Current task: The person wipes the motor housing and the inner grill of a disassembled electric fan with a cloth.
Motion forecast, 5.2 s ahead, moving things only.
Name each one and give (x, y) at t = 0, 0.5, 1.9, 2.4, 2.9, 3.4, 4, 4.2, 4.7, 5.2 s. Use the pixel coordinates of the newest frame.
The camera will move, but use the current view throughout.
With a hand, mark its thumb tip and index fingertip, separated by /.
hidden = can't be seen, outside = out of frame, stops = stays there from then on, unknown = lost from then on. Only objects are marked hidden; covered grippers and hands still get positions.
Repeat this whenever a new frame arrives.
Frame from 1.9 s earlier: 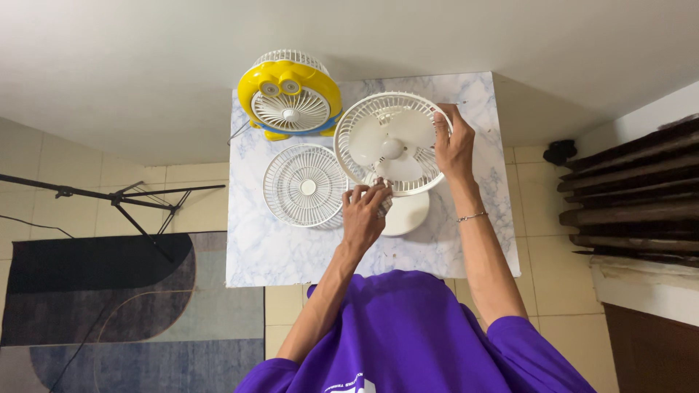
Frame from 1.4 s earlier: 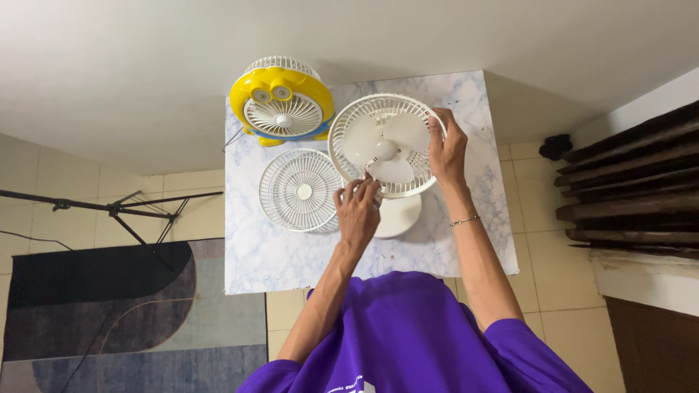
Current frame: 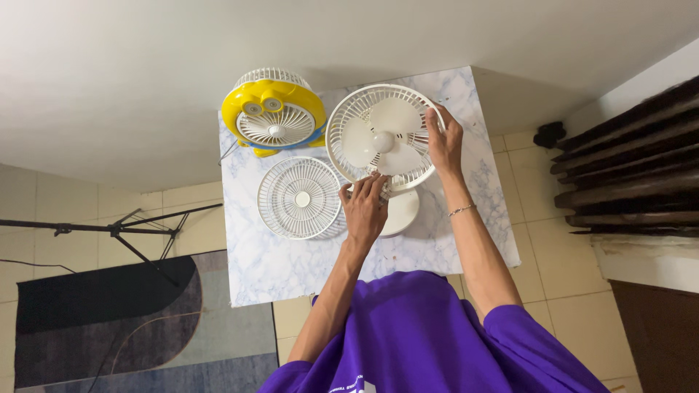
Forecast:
white desk fan: (383, 146) (385, 144) (383, 139) (386, 139) (386, 137) (389, 134) (390, 127) (388, 131) stops
patterned cleaning cloth: (383, 189) (383, 188) (372, 165) (364, 140) (364, 143) (370, 126) (373, 136) (368, 135) (351, 134) (384, 117)
left hand: (384, 199)/(384, 177) (386, 196)/(385, 175) (371, 177)/(372, 152) (363, 150)/(363, 127) (365, 155)/(365, 128) (366, 143)/(369, 113) (368, 148)/(374, 122) (371, 141)/(372, 122) (353, 134)/(349, 120) (370, 125)/(387, 103)
right hand: (430, 109)/(423, 103) (435, 111)/(426, 107) (432, 108)/(430, 97) (434, 108)/(430, 100) (435, 102)/(431, 96) (434, 95)/(428, 89) (437, 92)/(434, 84) (434, 95)/(429, 88) stops

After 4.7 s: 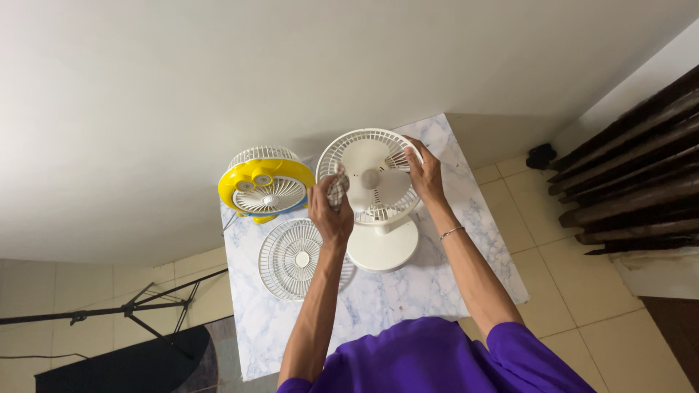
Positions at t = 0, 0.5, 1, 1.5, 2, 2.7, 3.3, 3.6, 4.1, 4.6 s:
white desk fan: (371, 183) (374, 184) (376, 180) (376, 181) (379, 184) (379, 183) (379, 181) (379, 181) (381, 183) (385, 190)
patterned cleaning cloth: (337, 189) (366, 169) (360, 170) (364, 171) (381, 143) (374, 151) (372, 147) (372, 163) (377, 156) (389, 148)
left hand: (340, 189)/(334, 177) (354, 177)/(367, 157) (360, 192)/(361, 166) (363, 181)/(363, 160) (368, 165)/(389, 152) (366, 178)/(379, 161) (365, 177)/(376, 152) (370, 179)/(371, 150) (368, 168)/(377, 144) (379, 171)/(395, 154)
right hand: (406, 147)/(403, 138) (407, 148)/(404, 140) (397, 156)/(408, 139) (394, 160)/(407, 139) (393, 163)/(404, 142) stops

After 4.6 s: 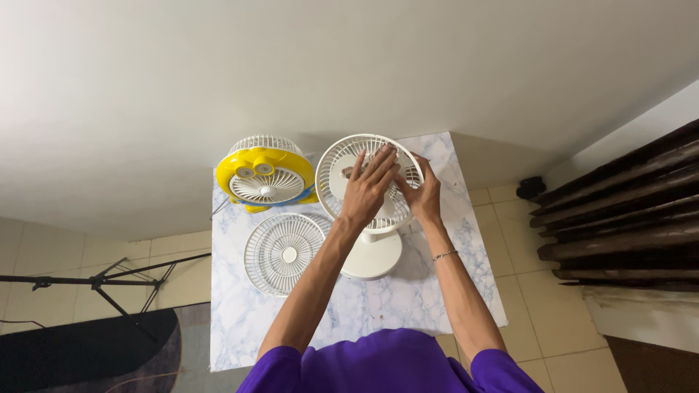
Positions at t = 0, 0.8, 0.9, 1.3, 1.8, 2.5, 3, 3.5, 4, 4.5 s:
white desk fan: (381, 199) (376, 193) (376, 191) (380, 190) (380, 190) (377, 186) (375, 185) (376, 185) (380, 191) (374, 184)
patterned cleaning cloth: (391, 158) (378, 157) (375, 150) (380, 164) (378, 162) (364, 169) (369, 157) (370, 148) (388, 154) (362, 153)
left hand: (378, 179)/(396, 165) (361, 186)/(383, 169) (360, 184)/(379, 164) (371, 192)/(384, 177) (372, 191)/(383, 174) (363, 200)/(369, 169) (363, 186)/(373, 167) (363, 182)/(374, 157) (375, 189)/(390, 165) (364, 182)/(367, 162)

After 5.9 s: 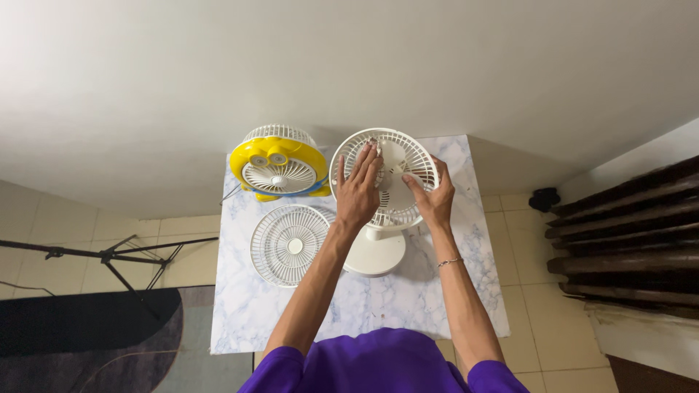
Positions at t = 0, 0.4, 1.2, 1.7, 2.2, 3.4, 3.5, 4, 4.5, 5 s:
patterned cleaning cloth: (376, 152) (356, 170) (371, 135) (386, 133) (342, 153) (341, 156) (338, 161) (381, 141) (379, 141) (395, 147)
left hand: (367, 181)/(379, 157) (355, 189)/(360, 167) (372, 137)/(377, 129) (376, 136)/(383, 129) (334, 163)/(337, 145) (344, 173)/(334, 152) (335, 178)/(330, 156) (365, 156)/(374, 137) (356, 151)/(368, 135) (370, 156)/(386, 138)

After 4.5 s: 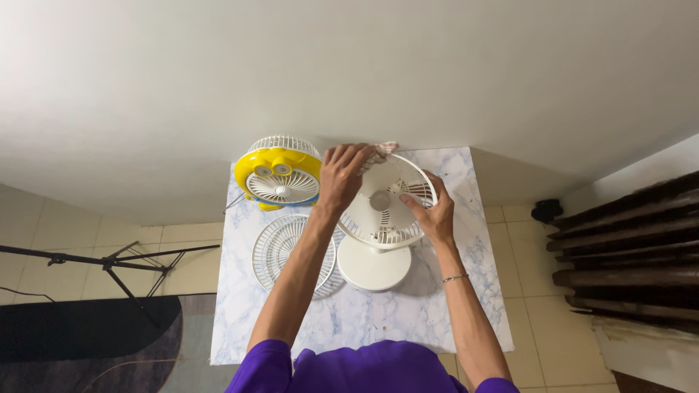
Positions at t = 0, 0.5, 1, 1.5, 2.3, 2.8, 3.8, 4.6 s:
patterned cleaning cloth: (381, 152) (397, 158) (349, 165) (338, 180) (338, 176) (337, 178) (383, 154) (350, 162)
left hand: (358, 162)/(370, 147) (372, 167)/(388, 149) (340, 184)/(340, 160) (337, 194)/(332, 176) (339, 185)/(331, 168) (335, 192)/(328, 173) (364, 166)/(373, 148) (340, 178)/(341, 155)

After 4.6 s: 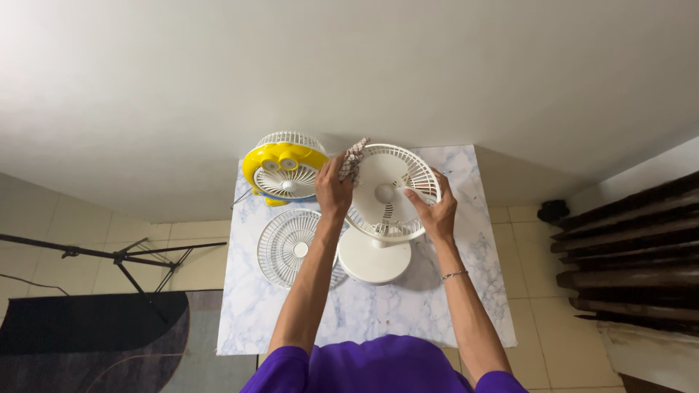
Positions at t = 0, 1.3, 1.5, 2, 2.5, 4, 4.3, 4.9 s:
patterned cleaning cloth: (353, 159) (348, 214) (346, 209) (350, 164) (344, 172) (363, 237) (337, 205) (358, 225)
left hand: (344, 175)/(344, 152) (346, 215)/(339, 206) (344, 207)/(336, 201) (340, 175)/(342, 153) (340, 186)/(333, 164) (357, 232)/(349, 228) (341, 219)/(333, 202) (368, 239)/(357, 219)

